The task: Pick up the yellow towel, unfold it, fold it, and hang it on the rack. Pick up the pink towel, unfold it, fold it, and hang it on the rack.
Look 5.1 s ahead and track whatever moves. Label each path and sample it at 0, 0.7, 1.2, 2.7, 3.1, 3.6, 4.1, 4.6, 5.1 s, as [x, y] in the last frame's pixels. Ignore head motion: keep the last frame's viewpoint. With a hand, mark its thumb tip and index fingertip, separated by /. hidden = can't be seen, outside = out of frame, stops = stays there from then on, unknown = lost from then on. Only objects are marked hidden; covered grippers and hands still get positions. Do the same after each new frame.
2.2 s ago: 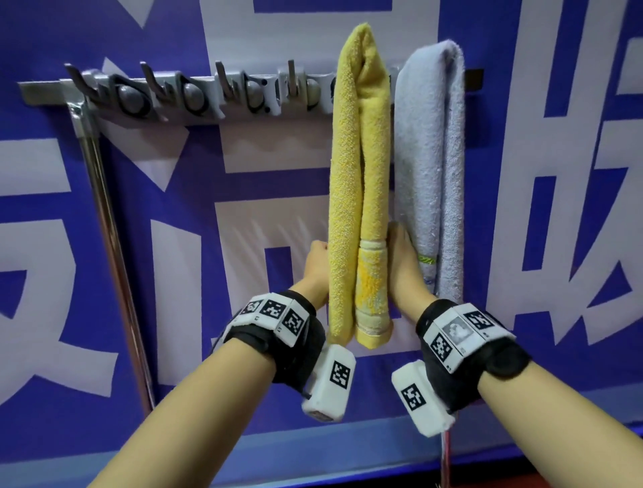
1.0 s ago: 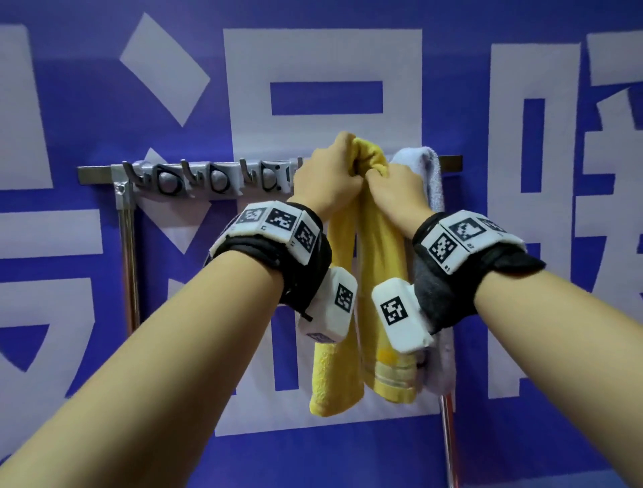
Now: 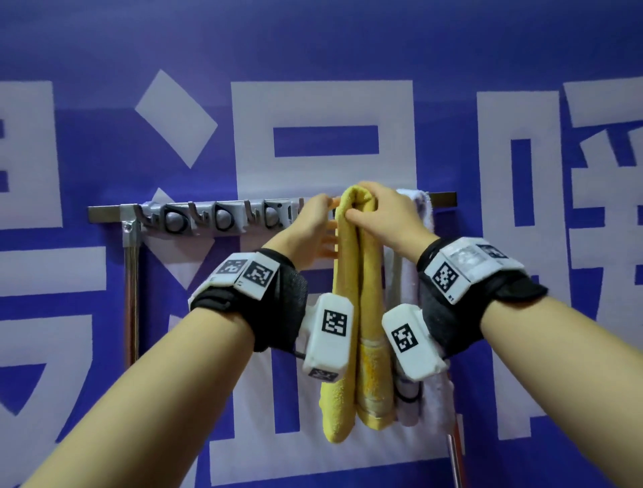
yellow towel: [360, 302] [368, 299] [370, 302] [359, 295] [362, 298] [357, 296] [353, 335] [362, 457] [362, 457]
left hand: [333, 205]/[360, 208] [378, 282]/[401, 309] [380, 362]/[393, 372] [361, 387]/[367, 411] [341, 380]/[382, 409] [346, 408]/[376, 434] [351, 429]/[370, 444] outside outside
right hand: [350, 208]/[348, 199] [368, 241]/[348, 256] [382, 358]/[361, 367] [378, 475]/[363, 441] [378, 463]/[366, 437] [375, 434]/[386, 469] [373, 445]/[377, 477] outside outside

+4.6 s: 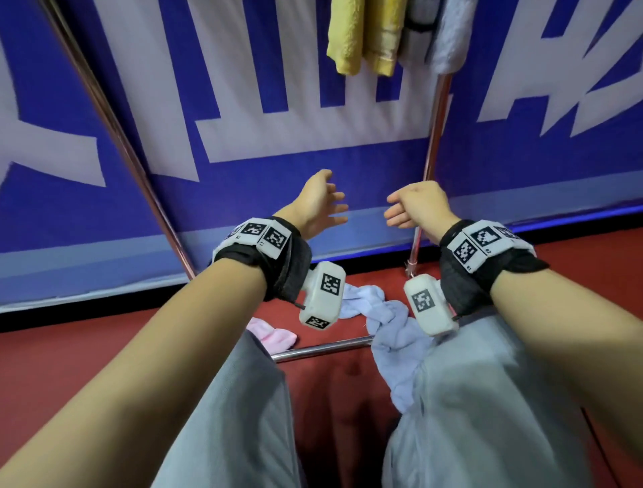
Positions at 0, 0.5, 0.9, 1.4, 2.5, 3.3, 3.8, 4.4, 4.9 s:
light pink striped towel: [269, 337] hidden hidden hidden hidden [311, 285] [332, 280] [337, 272] [313, 279]
left hand: [331, 173]/[338, 189] [322, 233]/[329, 240] [317, 229]/[328, 233] [301, 219]/[311, 221] [287, 232]/[294, 235] [325, 246]/[327, 248] [349, 247]/[348, 242] [335, 250]/[335, 260] [304, 218]/[306, 219]
right hand: [400, 197]/[389, 202] [386, 235]/[376, 238] [359, 256]/[351, 265] [292, 321]/[301, 324] [290, 342]/[293, 340] [338, 214]/[335, 222] [355, 197]/[351, 204] [395, 194]/[388, 196] [311, 264]/[302, 237]

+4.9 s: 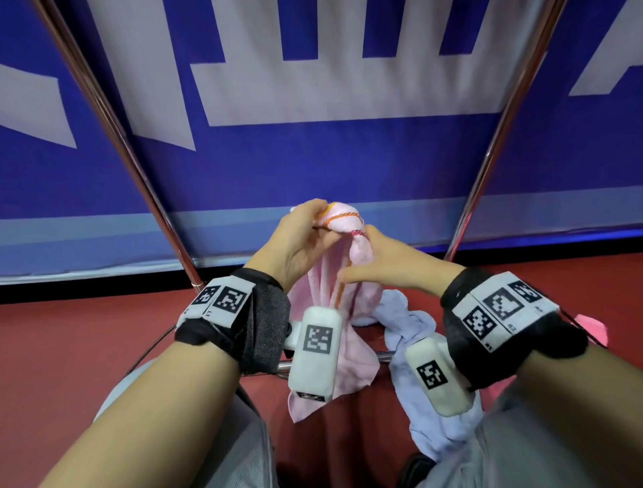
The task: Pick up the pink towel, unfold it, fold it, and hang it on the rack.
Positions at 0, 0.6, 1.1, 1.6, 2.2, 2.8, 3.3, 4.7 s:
light pink striped towel: [342, 307] [367, 323] [370, 321] [372, 324] [369, 302] [368, 285] [357, 276] [378, 294]
left hand: [327, 207]/[331, 210] [368, 261]/[364, 236] [381, 260]/[366, 249] [346, 233]/[345, 241] [346, 240]/[350, 235] [301, 187]/[310, 183] [257, 166]/[256, 168] [299, 202]/[304, 199]
right hand: [333, 273]/[324, 235] [373, 224]/[360, 238] [365, 220]/[364, 235] [376, 248]/[357, 220] [452, 231]/[438, 236] [483, 204]/[487, 219] [482, 189]/[485, 202] [448, 176]/[455, 187]

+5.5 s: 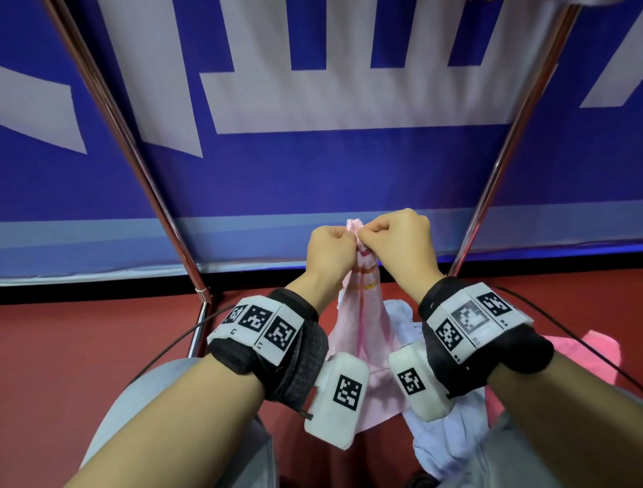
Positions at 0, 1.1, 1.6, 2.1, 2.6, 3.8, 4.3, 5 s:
light pink striped towel: [364, 327] [368, 334] [374, 324] [395, 322] [407, 312] [433, 217] [388, 166] [376, 177]
left hand: [354, 226]/[363, 249] [368, 231]/[384, 237] [359, 256]/[370, 251] [385, 265]/[402, 256] [339, 184]/[335, 196] unknown
right hand: [357, 218]/[366, 249] [381, 234]/[385, 248] [402, 207]/[410, 228] [435, 194]/[431, 207] [492, 167]/[495, 181] unknown

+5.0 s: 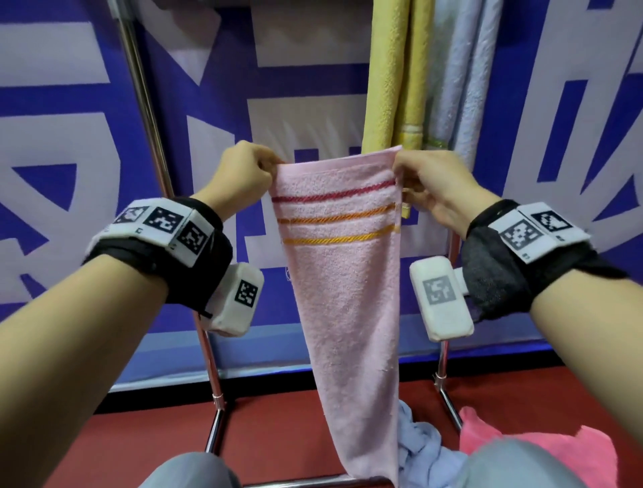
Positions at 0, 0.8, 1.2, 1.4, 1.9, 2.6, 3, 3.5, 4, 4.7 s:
light pink striped towel: [349, 307] [319, 355] [321, 356] [322, 355] [322, 361] [321, 361] [320, 308] [326, 294] [334, 288] [313, 281]
left hand: [263, 168]/[282, 164] [308, 217]/[316, 222] [294, 230]/[311, 219] [305, 228]/[319, 217] [322, 223]/[331, 219] [322, 210]/[320, 193] [322, 151]/[308, 157] [308, 139]/[300, 148] [292, 108]/[296, 115] [265, 110]/[275, 123]
right hand: [393, 169]/[392, 163] [317, 249]/[299, 253] [316, 253]/[308, 256] [331, 243]/[314, 237] [329, 240]/[327, 235] [322, 225]/[316, 218] [331, 166]/[325, 161] [343, 154]/[337, 143] [352, 125]/[351, 113] [330, 129]/[326, 123]

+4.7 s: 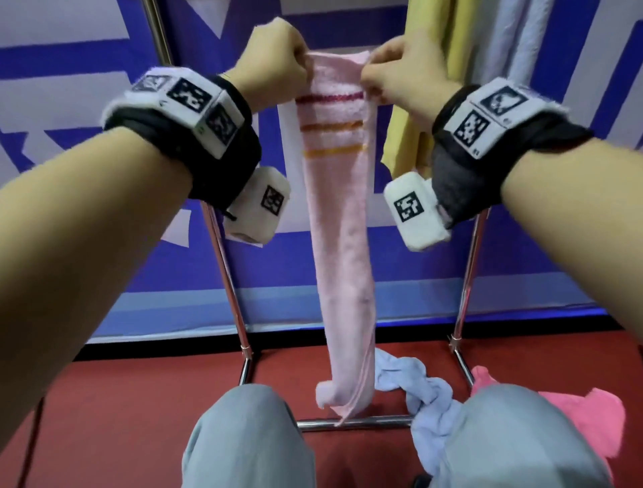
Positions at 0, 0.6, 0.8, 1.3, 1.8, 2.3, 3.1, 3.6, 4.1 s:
light pink striped towel: [342, 247] [335, 222] [339, 233] [367, 276] [356, 271] [333, 257] [345, 250] [334, 251] [321, 246]
left hand: [295, 65]/[304, 80] [295, 54]/[307, 63] [340, 63]/[326, 67] [378, 90]/[354, 100] [362, 97]/[358, 105] [337, 69]/[340, 75] [335, 63]/[339, 62] [331, 62]/[336, 59] [308, 60]/[312, 60]
right hand: [363, 86]/[360, 80] [366, 80]/[360, 71] [362, 82]/[357, 71] [373, 116]/[376, 107] [372, 153]/[375, 164] [349, 230]/[347, 227] [351, 307]/[352, 308] [355, 308]/[356, 287] [344, 302]/[339, 298]

